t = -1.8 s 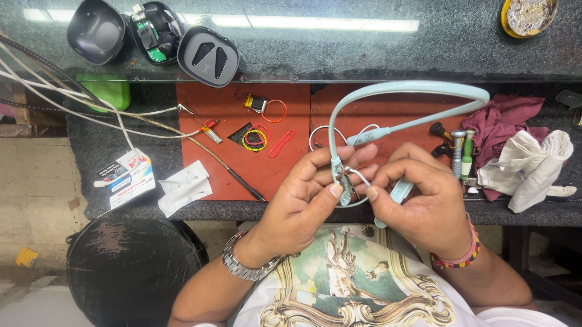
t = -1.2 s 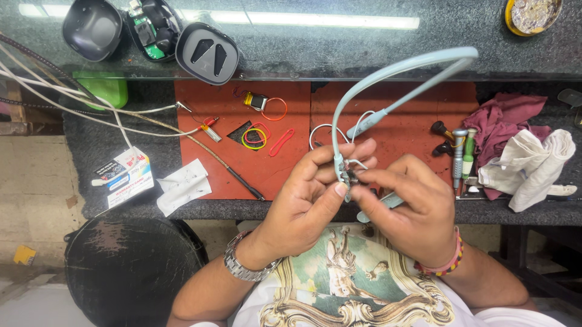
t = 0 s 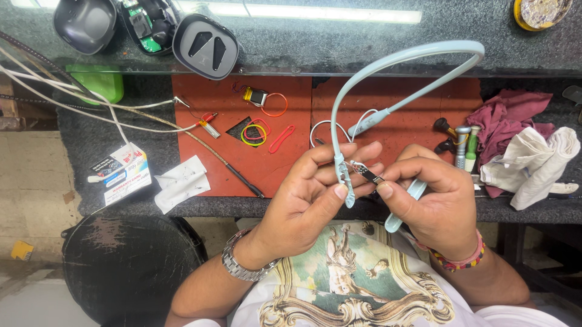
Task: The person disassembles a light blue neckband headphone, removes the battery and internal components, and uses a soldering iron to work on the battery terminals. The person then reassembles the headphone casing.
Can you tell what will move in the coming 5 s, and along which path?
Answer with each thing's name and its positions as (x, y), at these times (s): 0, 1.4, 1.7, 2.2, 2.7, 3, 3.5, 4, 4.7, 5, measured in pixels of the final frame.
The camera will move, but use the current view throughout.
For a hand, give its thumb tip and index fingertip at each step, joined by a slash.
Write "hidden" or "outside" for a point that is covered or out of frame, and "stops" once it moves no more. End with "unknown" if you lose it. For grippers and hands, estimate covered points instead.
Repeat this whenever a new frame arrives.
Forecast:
light blue neckband headphone: (396, 58) (396, 65) (391, 61) (394, 72) (395, 70) (402, 96) (433, 179) (431, 170) (433, 169) (432, 132)
light blue casing cover: (406, 203) hidden hidden hidden hidden (387, 216) (399, 205) (390, 215) (398, 202) (396, 199)
left hand: (343, 189)/(352, 148) (342, 187)/(352, 149) (343, 191)/(352, 153) (343, 191)/(352, 156) (345, 189)/(353, 153) (343, 187)/(353, 153) (356, 197)/(372, 165) (352, 194)/(370, 154) (356, 193)/(372, 158) (357, 193)/(364, 148)
right hand: (381, 190)/(383, 184) (353, 192)/(359, 187) (352, 200)/(361, 192) (351, 202)/(356, 194) (351, 203)/(353, 193) (367, 193)/(374, 177) (371, 189)/(372, 176) (367, 189)/(371, 176) (369, 190)/(369, 181) (367, 184)/(370, 175)

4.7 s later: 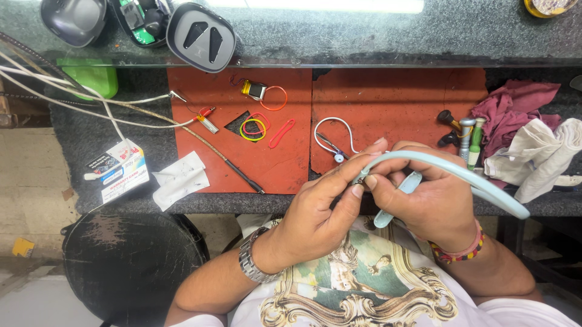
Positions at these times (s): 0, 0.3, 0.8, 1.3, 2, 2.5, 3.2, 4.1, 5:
light blue neckband headphone: (436, 163) (435, 124) (441, 151) (431, 154) (435, 148) (430, 121) (437, 120) (445, 147) (442, 121)
left hand: (358, 188)/(374, 152) (359, 188)/(365, 142) (357, 191)/(373, 145) (349, 185)/(372, 156) (352, 185)/(368, 153) (348, 181)/(370, 151) (351, 182)/(374, 151) (353, 190)/(379, 158) (351, 183)/(373, 149)
right hand: (371, 184)/(371, 175) (369, 178)/(372, 169) (373, 183)/(370, 172) (371, 190)/(366, 177) (369, 181)/(372, 171) (371, 182)/(369, 168) (374, 183)/(372, 187) (373, 191)/(368, 190) (368, 181)/(366, 183)

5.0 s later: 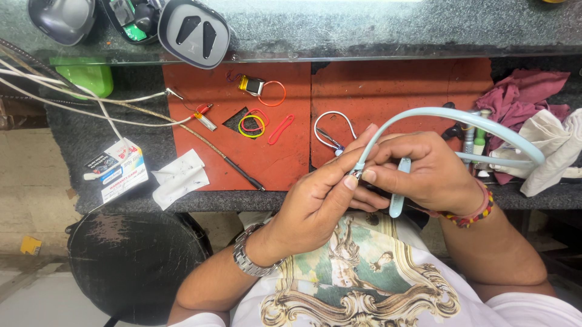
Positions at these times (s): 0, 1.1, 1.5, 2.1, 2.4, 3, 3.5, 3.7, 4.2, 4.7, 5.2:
light blue neckband headphone: (446, 113) (437, 67) (410, 45) (379, 42) (389, 89) (379, 80) (370, 58) (372, 72) (350, 195) (353, 203) (363, 228)
light blue casing cover: (400, 188) (395, 182) (389, 195) (390, 201) (384, 206) (382, 209) (390, 204) (388, 210) (433, 210) (497, 210) (396, 178)
left hand: (352, 179)/(375, 143) (342, 171)/(365, 139) (330, 163)/(346, 131) (335, 168)/(345, 138) (337, 173)/(345, 142) (338, 181)/(340, 151) (328, 178)/(337, 145) (329, 178)/(337, 147) (325, 181)/(335, 148) (334, 178)/(344, 150) (342, 187)/(352, 158)
right hand: (370, 175)/(368, 178) (368, 165)/(362, 163) (352, 200)/(355, 168) (361, 189)/(360, 168) (360, 187)/(359, 174) (365, 188)/(370, 173) (368, 184)/(375, 170) (363, 191)/(372, 181) (361, 214)/(367, 191) (501, 180)/(485, 171) (365, 185)/(356, 177)

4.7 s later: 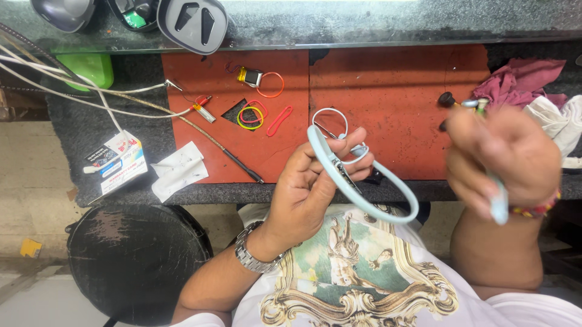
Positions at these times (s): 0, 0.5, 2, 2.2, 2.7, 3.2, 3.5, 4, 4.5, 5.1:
light blue neckband headphone: (353, 195) (363, 221) (406, 187) (381, 209) (371, 209) (341, 158) (332, 150) (331, 148) (330, 139) (329, 155)
light blue casing cover: (497, 198) (395, 171) (395, 192) (395, 188) (383, 182) (423, 179) hidden hidden hidden hidden
left hand: (333, 171)/(343, 143) (341, 180)/(351, 150) (346, 189)/(365, 167) (344, 185)/(362, 166) (343, 179)/(360, 165) (320, 157)/(332, 143) (318, 157)/(324, 136) (320, 158)/(322, 135) (318, 157)/(320, 136) (316, 161)/(326, 141)
right hand: (501, 168)/(484, 159) (364, 178)/(356, 170) (363, 191)/(355, 181) (360, 188)/(352, 179) (348, 184)/(351, 170) (411, 145)/(418, 131) (356, 234)/(357, 225) (353, 192)/(352, 179) (348, 193)/(348, 179) (349, 200)/(350, 182)

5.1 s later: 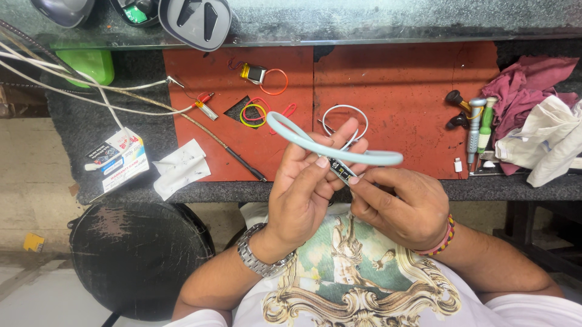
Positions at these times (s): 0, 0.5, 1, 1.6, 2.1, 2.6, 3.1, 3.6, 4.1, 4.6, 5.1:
light blue neckband headphone: (332, 153) (343, 93) (345, 84) (346, 81) (346, 98) (346, 107) (346, 133) (341, 178) (344, 167) (328, 177) (323, 208)
light blue casing cover: hidden hidden (406, 194) (400, 191) hidden hidden hidden hidden (388, 189) (393, 192) (395, 190)
left hand: (319, 159)/(329, 139) (318, 157)/(330, 141) (320, 158)/(330, 142) (322, 161)/(333, 144) (321, 162)/(330, 139) (320, 161)/(330, 140) (326, 164)/(330, 140) (327, 167)/(330, 149) (327, 167)/(334, 143) (326, 166)/(343, 143) (330, 170)/(342, 151)
right hand: (352, 198)/(354, 181) (364, 189)/(363, 180) (361, 190)/(366, 183) (356, 189)/(358, 180) (353, 193)/(354, 178) (353, 192)/(355, 175) (354, 192)/(351, 179) (353, 195)/(353, 175) (355, 188)/(352, 169) (365, 184)/(359, 169) (364, 188)/(364, 168)

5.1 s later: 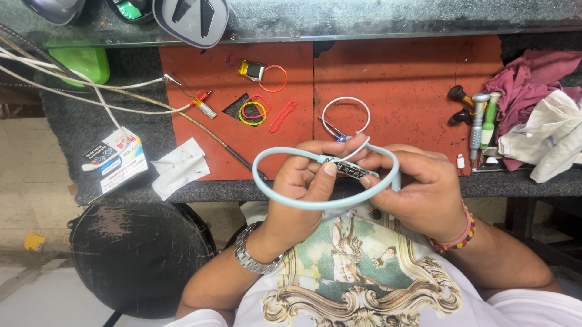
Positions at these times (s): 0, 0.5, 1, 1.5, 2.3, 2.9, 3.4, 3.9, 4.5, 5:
light blue neckband headphone: (324, 205) (317, 180) (325, 171) (318, 124) (318, 128) (342, 159) (338, 203) (395, 160) (408, 168) (411, 172)
light blue casing cover: (397, 186) (404, 199) (400, 189) (396, 190) (394, 190) (393, 191) (389, 199) (391, 198) (387, 189) (389, 184)
left hand: (330, 167)/(343, 148) (332, 162)/(337, 145) (335, 170)/(339, 150) (335, 166)/(339, 149) (335, 165)/(340, 148) (341, 174)/(340, 144) (339, 168)/(343, 142) (352, 180)/(358, 155) (352, 180)/(357, 158) (351, 177)/(360, 147)
right hand: (365, 185)/(365, 164) (377, 170)/(365, 163) (373, 176)/(367, 160) (371, 174)/(364, 163) (370, 178)/(368, 158) (373, 168)/(368, 160) (364, 180)/(363, 158) (370, 161)/(363, 137) (364, 166)/(381, 149) (360, 164)/(385, 161)

